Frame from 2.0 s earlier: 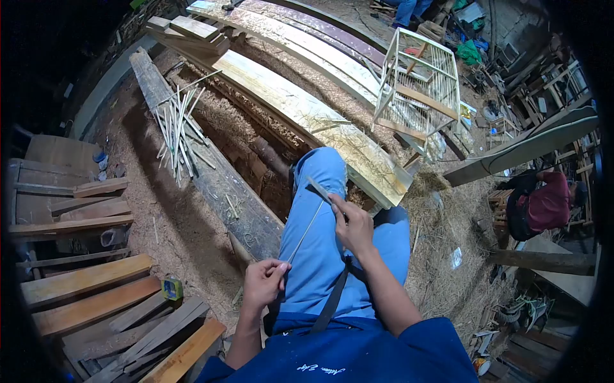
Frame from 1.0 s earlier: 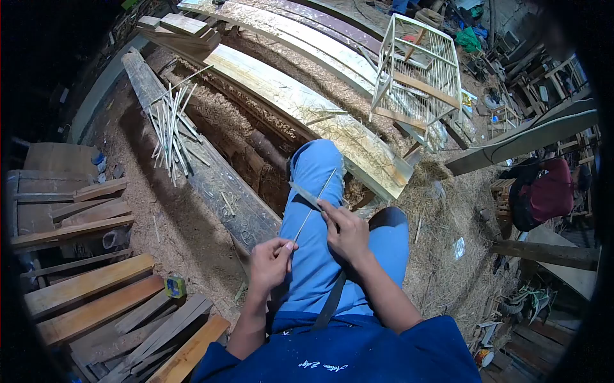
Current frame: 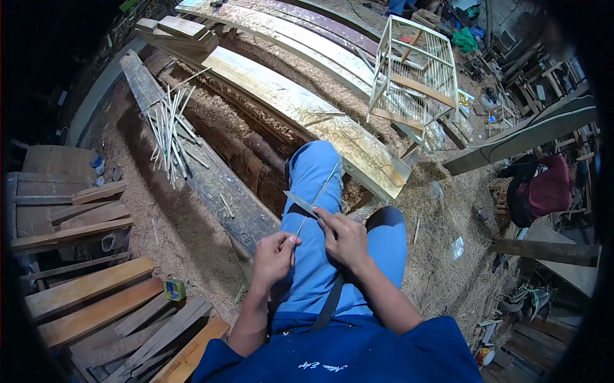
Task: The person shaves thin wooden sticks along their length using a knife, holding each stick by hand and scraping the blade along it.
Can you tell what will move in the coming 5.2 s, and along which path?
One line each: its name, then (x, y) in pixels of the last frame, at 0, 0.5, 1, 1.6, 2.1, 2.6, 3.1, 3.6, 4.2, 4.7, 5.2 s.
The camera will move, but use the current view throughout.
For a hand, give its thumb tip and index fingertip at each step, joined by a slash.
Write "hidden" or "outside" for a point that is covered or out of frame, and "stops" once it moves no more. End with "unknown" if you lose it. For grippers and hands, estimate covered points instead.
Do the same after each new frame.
knife with steel blade: (308, 208) (322, 187) (320, 192) (319, 197) (300, 223) (313, 208) (317, 194) (307, 218) (317, 188) (302, 220) (321, 190)
thin wooden stick: (317, 200) (300, 232) (320, 193) (297, 236) (319, 195) (317, 201) (309, 214) (320, 194) (306, 214) (318, 195) (299, 229)
left hand: (293, 236)/(298, 243) (278, 270)/(284, 276) (299, 226)/(302, 231) (278, 270)/(284, 272) (297, 226)/(301, 233) (297, 237)/(301, 241) (286, 251)/(292, 257) (298, 229)/(304, 238) (287, 247)/(292, 254) (295, 229)/(300, 238) (283, 254)/(289, 261)
right hand: (321, 224)/(316, 209) (332, 203)/(331, 189) unknown

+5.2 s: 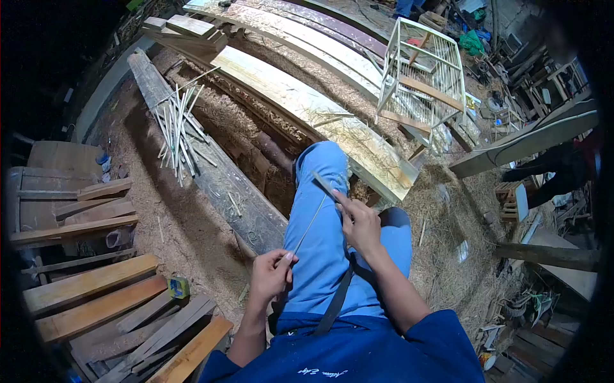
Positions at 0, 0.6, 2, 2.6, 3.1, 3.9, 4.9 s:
knife with steel blade: (330, 191) (316, 209) (313, 220) (310, 221) (309, 216) (311, 218) (306, 227)
thin wooden stick: (307, 229) (329, 191) (320, 201) (320, 197) (298, 240) (328, 199) (316, 205)
left hand: (291, 253)/(296, 261) (308, 224)/(311, 231) (299, 234)/(304, 243) (300, 232)/(304, 245) (278, 273)/(282, 284) (307, 231)/(310, 238) (296, 242)/(300, 247)
right hand: (341, 209)/(335, 193) (328, 228)/(323, 211) (328, 238)/(323, 222) (322, 237)/(318, 222) (320, 232)/(316, 216) (324, 234)/(320, 220) (321, 241)/(315, 227)

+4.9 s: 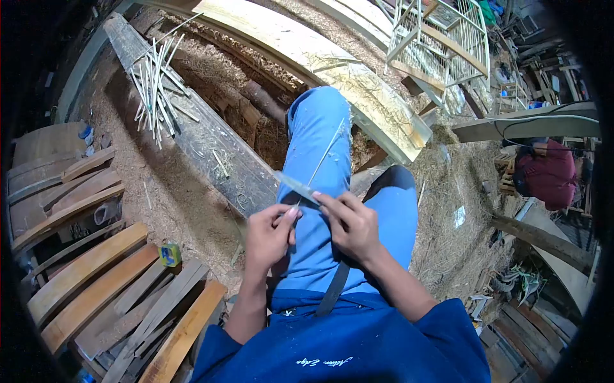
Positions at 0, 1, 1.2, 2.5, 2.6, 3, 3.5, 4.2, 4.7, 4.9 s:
knife with steel blade: (307, 193) (327, 167) (310, 187) (307, 192) (308, 193) (314, 186) (334, 168) (313, 189) (317, 183) (336, 165)
thin wooden stick: (319, 166) (298, 211) (319, 166) (321, 165) (326, 157) (313, 189) (298, 213) (329, 163) (296, 214) (296, 211)
left hand: (295, 211)/(300, 217) (273, 252)/(279, 259) (299, 210)/(304, 221) (297, 209)/(302, 218) (301, 201)/(305, 211) (286, 234)/(289, 240) (272, 257)/(275, 262) (301, 205)/(307, 212) (266, 256)/(273, 264) (263, 254)/(270, 261)
right hand: (326, 210)/(319, 194) (339, 188)/(336, 172) (331, 205)/(324, 190) (327, 209)/(320, 195) (326, 209)/(321, 194) (329, 205)/(326, 188) (347, 187)/(343, 172) (330, 207)/(326, 192) (329, 203)/(326, 187) (347, 185)/(345, 169)

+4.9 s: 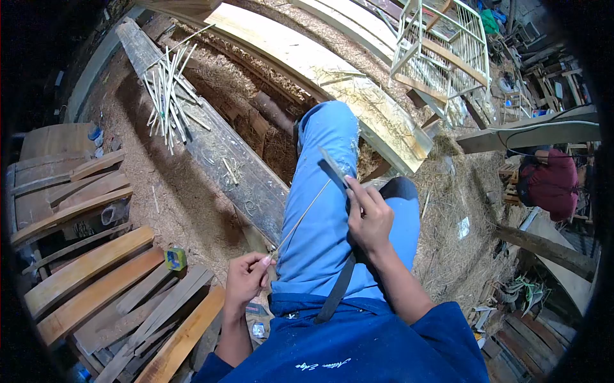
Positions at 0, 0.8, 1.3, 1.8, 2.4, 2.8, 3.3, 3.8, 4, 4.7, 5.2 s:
knife with steel blade: (340, 174) (318, 197) (340, 176) (314, 204) (323, 195) (321, 193) (317, 203) (324, 191) (346, 170) (328, 194) (346, 165)
thin wooden stick: (301, 217) (332, 175) (304, 214) (333, 167) (311, 203) (318, 190) (336, 167) (309, 209) (308, 209) (338, 164) (309, 214)
left hand: (269, 257)/(275, 265) (303, 213)/(308, 221) (272, 253)/(278, 261) (307, 207)/(309, 213) (283, 245)/(287, 250) (292, 231)/(295, 237) (308, 208)/(312, 216) (282, 251)/(287, 257) (279, 250)/(285, 256) (313, 203)/(318, 215) (278, 255)/(282, 262)
right hand: (350, 194)/(348, 178) (332, 216)/(329, 200) (350, 199)/(347, 184) (329, 223)/(325, 206) (335, 213)/(332, 197) (338, 211)/(335, 195) (330, 221)/(327, 204) (338, 209)/(334, 193) (353, 192)/(352, 176) (340, 213)/(337, 197) (359, 183)/(358, 169)

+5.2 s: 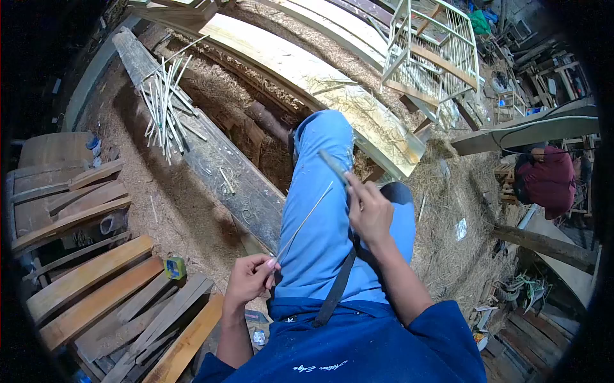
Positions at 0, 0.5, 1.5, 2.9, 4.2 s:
knife with steel blade: (339, 172) (366, 158) (386, 170) (416, 163) (371, 173)
thin wooden stick: (304, 221) (316, 211) (301, 197) (338, 203) (328, 181)
left hand: (275, 261)/(280, 268) (274, 230)/(273, 230) (285, 196)/(279, 183) (282, 217)/(280, 209) (301, 226)/(304, 233)
right hand: (352, 190)/(351, 176) (356, 175)/(352, 170) (370, 189)/(369, 178) (397, 171)/(398, 164) (373, 188)/(366, 185)

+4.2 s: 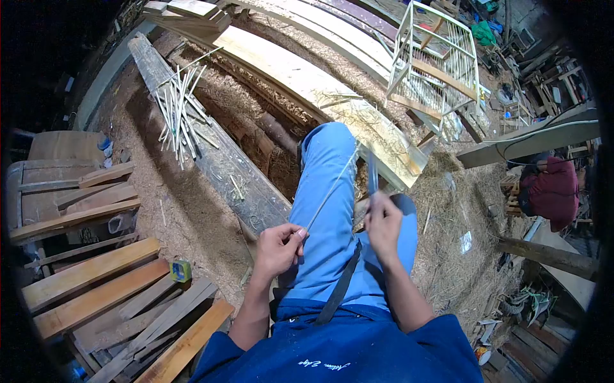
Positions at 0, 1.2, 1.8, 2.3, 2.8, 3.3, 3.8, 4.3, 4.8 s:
knife with steel blade: (372, 182) (324, 209) (318, 191) (322, 198) (313, 204) (325, 186) (317, 202) (321, 197) (317, 207)
thin wooden stick: (332, 189) (319, 209) (331, 164) (325, 189) (329, 174) (321, 203) (325, 175) (321, 211) (333, 176)
left hand: (305, 230)/(308, 237) (294, 253)/(297, 260) (318, 201)/(319, 209) (310, 235)/(311, 241) (312, 221)/(312, 224) (304, 254)/(306, 256) (313, 221)/(313, 226) (306, 256)/(307, 258) (316, 214)/(316, 216)
right hand: (373, 197)/(367, 194) (336, 227)/(331, 211) (334, 206)/(335, 200) (334, 210)/(338, 208) (326, 216)/(332, 214) (333, 199)/(340, 201) (330, 213)/(338, 215) (331, 207)/(340, 209) (329, 218)/(337, 219)

